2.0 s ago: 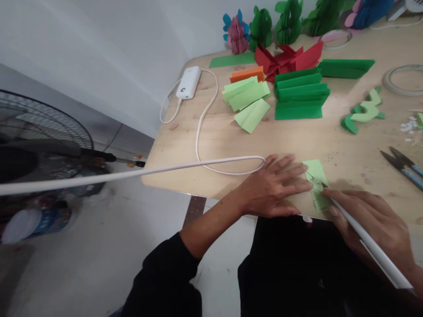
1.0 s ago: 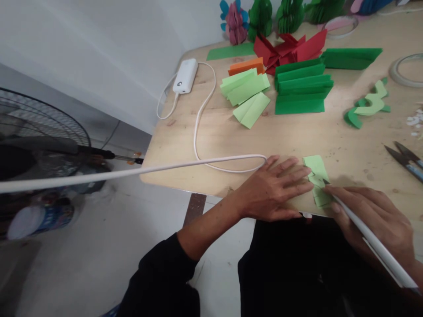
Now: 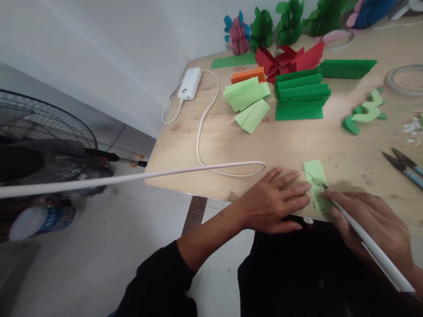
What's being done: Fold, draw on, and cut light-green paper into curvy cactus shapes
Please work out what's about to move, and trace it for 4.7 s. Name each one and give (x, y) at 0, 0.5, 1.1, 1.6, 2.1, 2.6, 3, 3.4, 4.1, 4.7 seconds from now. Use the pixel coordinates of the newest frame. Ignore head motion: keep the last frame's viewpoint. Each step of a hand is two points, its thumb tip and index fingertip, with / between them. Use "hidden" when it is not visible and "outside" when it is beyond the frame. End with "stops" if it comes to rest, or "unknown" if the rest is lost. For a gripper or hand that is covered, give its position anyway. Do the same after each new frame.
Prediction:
white pen: (369, 241) (369, 241) (369, 241) (371, 238) (366, 236) (365, 236) (365, 236) (366, 235) (366, 235) (361, 213)
left hand: (304, 230)/(306, 200) (304, 230)/(305, 201) (303, 231)/(305, 202) (304, 230)/(305, 201) (304, 230)/(305, 202) (307, 229)/(305, 199) (306, 229)/(305, 200) (305, 229)/(305, 201) (322, 225)/(312, 190) (323, 226)/(311, 193)
right hand: (331, 207)/(322, 189) (332, 208)/(325, 189) (334, 209)/(328, 190) (336, 207)/(331, 187) (334, 208)/(330, 188) (335, 208)/(335, 187) (334, 208)/(335, 188) (333, 207)/(331, 187) (333, 206)/(327, 187) (332, 192)/(322, 173)

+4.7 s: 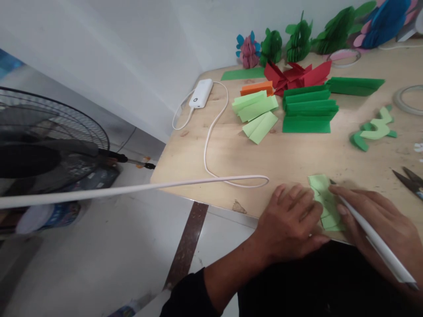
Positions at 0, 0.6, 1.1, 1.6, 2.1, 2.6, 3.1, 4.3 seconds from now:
white pen: (372, 234) (364, 230) (376, 251) (366, 255) stops
left hand: (331, 244)/(317, 208) (332, 248)/(317, 209) (333, 246)/(318, 207) (332, 244)/(321, 206) (331, 241)/(318, 204) (325, 235)/(317, 203) (315, 233)/(313, 204) (316, 230)/(313, 206)
right hand: (340, 209)/(329, 189) (335, 206)/(323, 184) (342, 219)/(332, 196) (338, 222)/(330, 200) stops

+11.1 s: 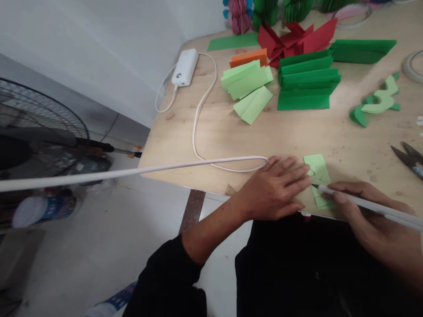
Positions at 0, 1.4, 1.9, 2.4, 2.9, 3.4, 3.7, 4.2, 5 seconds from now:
white pen: (371, 206) (375, 211) (376, 213) (376, 213) (378, 216) (381, 219) stops
left hand: (304, 207)/(309, 180) (313, 207)/(308, 182) (322, 203)/(309, 184) (321, 203)/(308, 184) stops
right hand: (334, 194)/(328, 190) (339, 196)/(331, 192) (338, 198)/(332, 193) (340, 199)/(334, 193) (343, 202)/(336, 194) (345, 204)/(338, 196) (347, 205)/(340, 198) (347, 206)/(342, 199) (347, 209)/(343, 201)

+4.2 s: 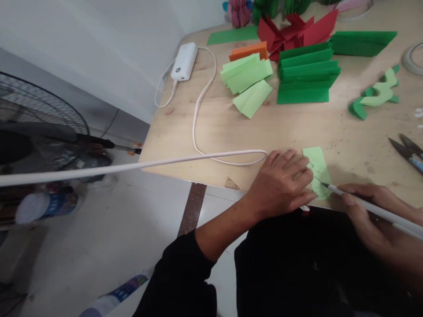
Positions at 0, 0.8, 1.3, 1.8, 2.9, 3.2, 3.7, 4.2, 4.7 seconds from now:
white pen: (376, 210) (375, 210) (376, 202) (369, 200) (369, 202) stops

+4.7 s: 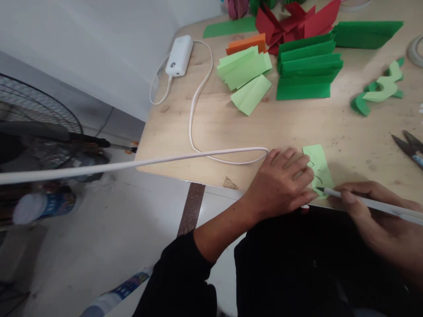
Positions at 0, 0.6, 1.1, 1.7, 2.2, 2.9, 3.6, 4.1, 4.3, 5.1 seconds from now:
white pen: (373, 203) (377, 200) (376, 204) (380, 205) (381, 204) (379, 201) (379, 203) (381, 200) (381, 201) (371, 217)
right hand: (342, 192)/(337, 193) (349, 190)/(343, 193) (344, 193)/(338, 195) (348, 193)/(342, 194) (349, 190)/(345, 188) (350, 189)/(346, 189) (350, 190)/(345, 190) (354, 189)/(351, 190) (354, 190)/(347, 187) (341, 193)/(335, 177)

